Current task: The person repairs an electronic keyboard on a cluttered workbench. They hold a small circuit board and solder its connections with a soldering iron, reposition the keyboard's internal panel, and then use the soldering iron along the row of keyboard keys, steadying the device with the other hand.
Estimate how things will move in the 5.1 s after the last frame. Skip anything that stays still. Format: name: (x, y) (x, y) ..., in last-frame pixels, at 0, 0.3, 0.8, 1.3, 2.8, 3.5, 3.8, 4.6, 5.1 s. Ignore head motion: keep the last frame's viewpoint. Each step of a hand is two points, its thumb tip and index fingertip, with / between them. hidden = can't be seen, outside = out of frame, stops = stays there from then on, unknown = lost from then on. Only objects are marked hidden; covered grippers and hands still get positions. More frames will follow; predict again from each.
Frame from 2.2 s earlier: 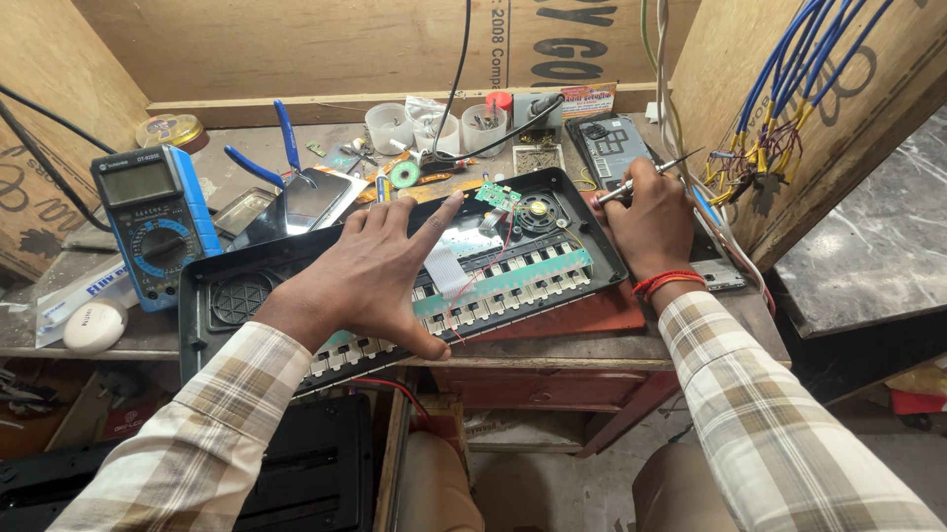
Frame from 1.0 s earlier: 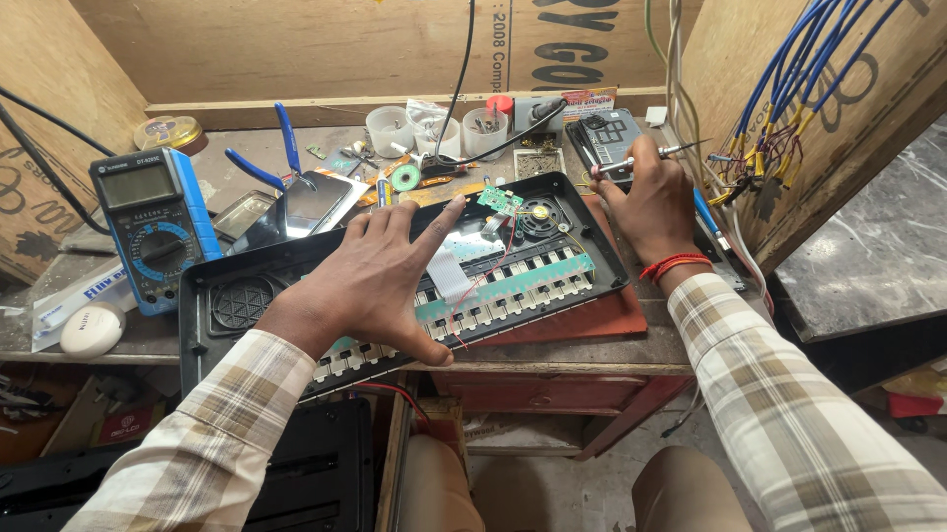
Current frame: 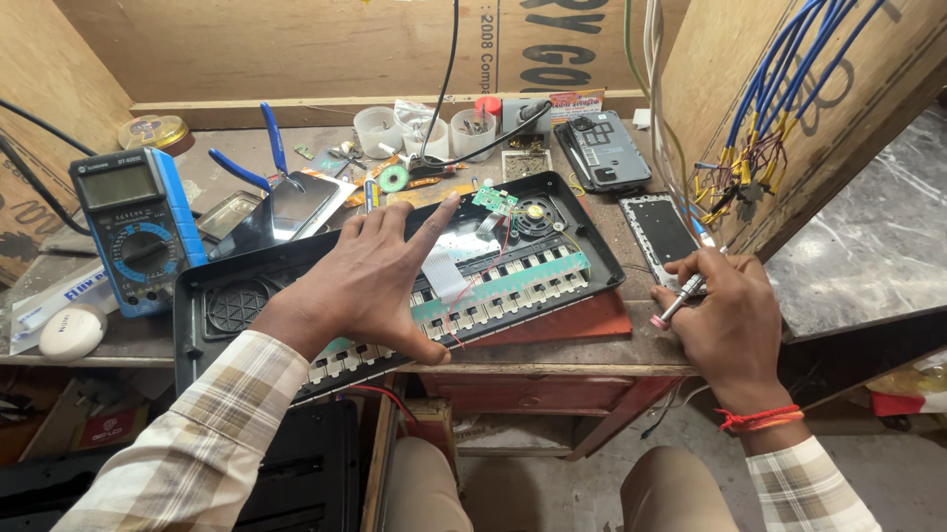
open black electronic keyboard: (404, 290) (422, 286) (453, 293) (473, 301) (469, 293) stops
silver screwdriver with pink cap: (690, 290) (704, 290) (740, 292) (739, 291) (665, 266) (628, 260) (613, 271) (618, 268) (633, 231)
left hand: (435, 362)/(444, 197) (453, 358)/(459, 189) (489, 359)/(492, 186) (497, 368)/(502, 204) (268, 287)/(259, 274) (218, 400)/(222, 389) outside outside (282, 481)/(270, 480)
right hand: (659, 291)/(688, 285) (667, 278)/(699, 281) (698, 263)/(725, 283) (698, 265)/(724, 283) (628, 248)/(643, 253) (618, 259)/(625, 268) (605, 268)/(614, 268) (611, 258)/(615, 266) (623, 224)/(621, 227)

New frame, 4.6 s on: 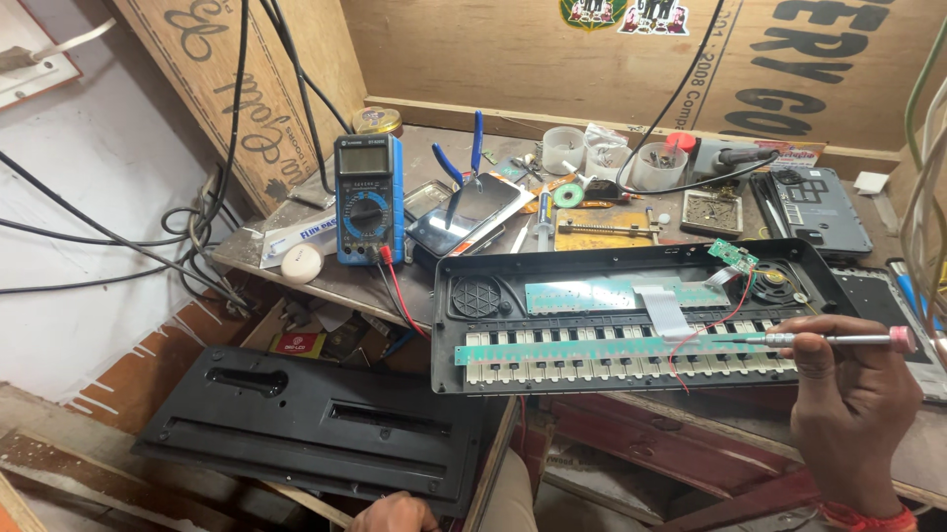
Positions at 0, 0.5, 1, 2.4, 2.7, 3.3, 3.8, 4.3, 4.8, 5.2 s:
silver screwdriver with pink cap: (806, 340) (850, 305) (779, 235) (761, 249) stops
left hand: (426, 495)/(411, 517) (432, 432)/(423, 428) (706, 270)/(698, 267) (709, 308)/(712, 298) (714, 303)/(718, 294) (712, 313)/(714, 300) (709, 312)/(716, 304) (708, 312)/(712, 306) (691, 317)/(709, 309) (685, 310)/(686, 295)
right hand: (801, 327)/(802, 337) (839, 294)/(832, 297) (770, 231)/(770, 204) (749, 250)/(754, 240) (749, 247)/(756, 239) (750, 248)/(756, 238) (749, 246)/(756, 238) (754, 243)/(762, 236) (746, 252)/(752, 240) (746, 251)/(752, 239)

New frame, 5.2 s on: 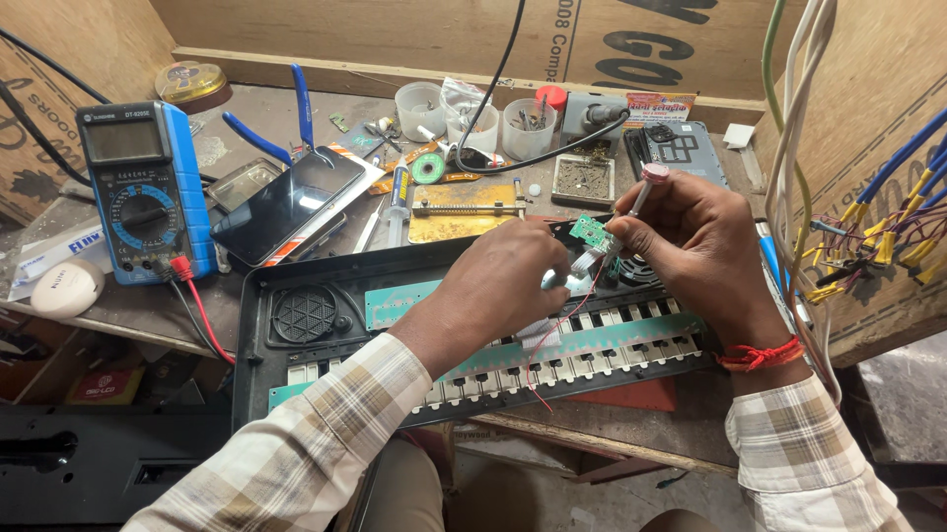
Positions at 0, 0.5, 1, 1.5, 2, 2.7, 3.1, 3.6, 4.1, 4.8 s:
silver screwdriver with pink cap: (629, 220) (631, 220) (631, 221) (629, 223) (628, 225) (616, 237) (618, 231) (619, 231) (623, 228) (627, 228)
right hand: (613, 227)/(618, 213) (613, 229)/(620, 213) (614, 230)/(620, 215) (615, 230)/(618, 214) (614, 233)/(619, 217) (609, 257)/(605, 233) (613, 248)/(613, 224) (611, 246)/(614, 226) (614, 244)/(617, 223) (606, 244)/(623, 229)

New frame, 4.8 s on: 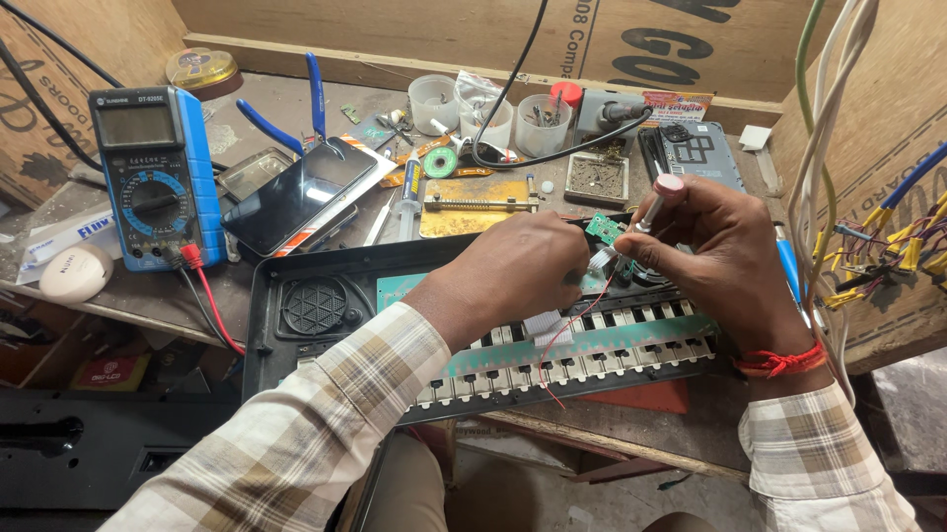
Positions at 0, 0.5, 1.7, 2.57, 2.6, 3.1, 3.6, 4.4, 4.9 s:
right hand: (621, 243)/(638, 228) (609, 251)/(639, 171) (629, 258)/(656, 198) (626, 247)/(665, 191) (624, 244)/(668, 190) (622, 254)/(656, 200) (618, 266)/(661, 205) (620, 261)/(666, 203) (624, 249)/(669, 200)

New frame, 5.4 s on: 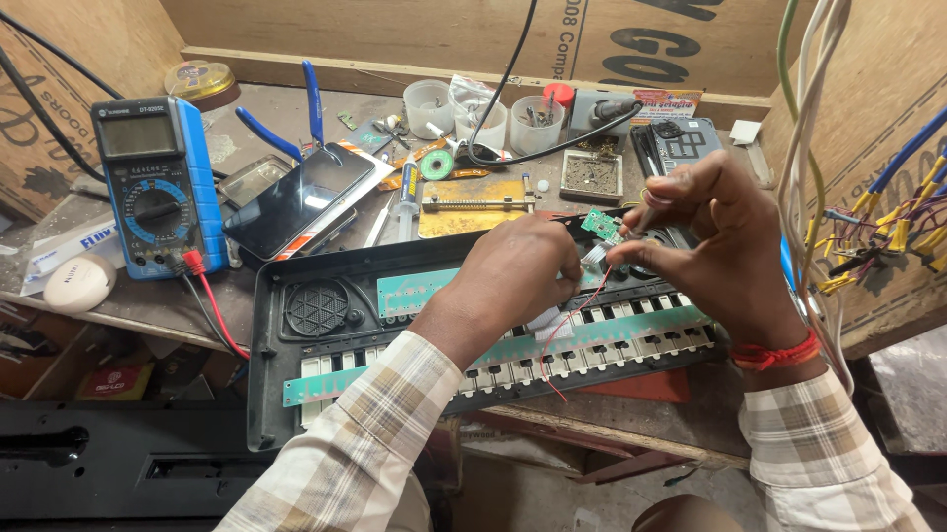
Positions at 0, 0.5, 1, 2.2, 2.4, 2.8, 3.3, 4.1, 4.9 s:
silver screwdriver with pink cap: (633, 229) (633, 229) (637, 228) (669, 204) (671, 204) (669, 203) (668, 205) (667, 205) (601, 243)
left hand: (566, 289)/(569, 280) (566, 290)/(571, 280) (565, 289)/(570, 281) (433, 314)/(432, 257) (420, 330)/(423, 262) (409, 354)/(403, 288) (412, 355)/(408, 306) (412, 350)/(425, 330) (414, 357)/(441, 319)
right hand: (616, 253)/(658, 195) (617, 239)/(658, 190) (635, 220)/(669, 183) (657, 195)/(713, 155) (658, 194)/(717, 155) (654, 197)/(714, 157) (654, 196)/(712, 156) (653, 194)/(708, 157) (608, 249)/(646, 192)

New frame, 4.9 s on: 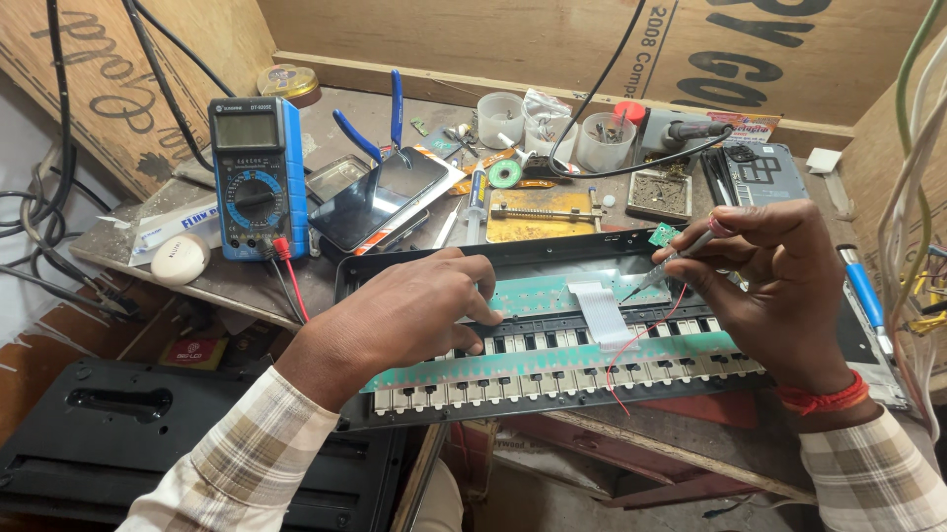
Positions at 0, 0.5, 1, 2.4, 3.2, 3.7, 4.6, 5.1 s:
silver screwdriver with pink cap: (673, 262) (678, 260) (667, 262) (690, 257) (691, 253) (679, 258) (501, 216) (510, 215)
left hand: (476, 357)/(504, 322) (475, 359)/(498, 327) (476, 357)/(500, 327) (428, 351)/(432, 311) outside outside (441, 295)/(435, 291) (454, 303)/(447, 288)
right hand: (678, 268)/(727, 215) (678, 265)/(729, 218) (661, 271)/(705, 224) (690, 261)/(707, 220) (692, 252)/(699, 227) (679, 257)/(708, 202) (496, 223)/(530, 173) (500, 222)/(533, 174)

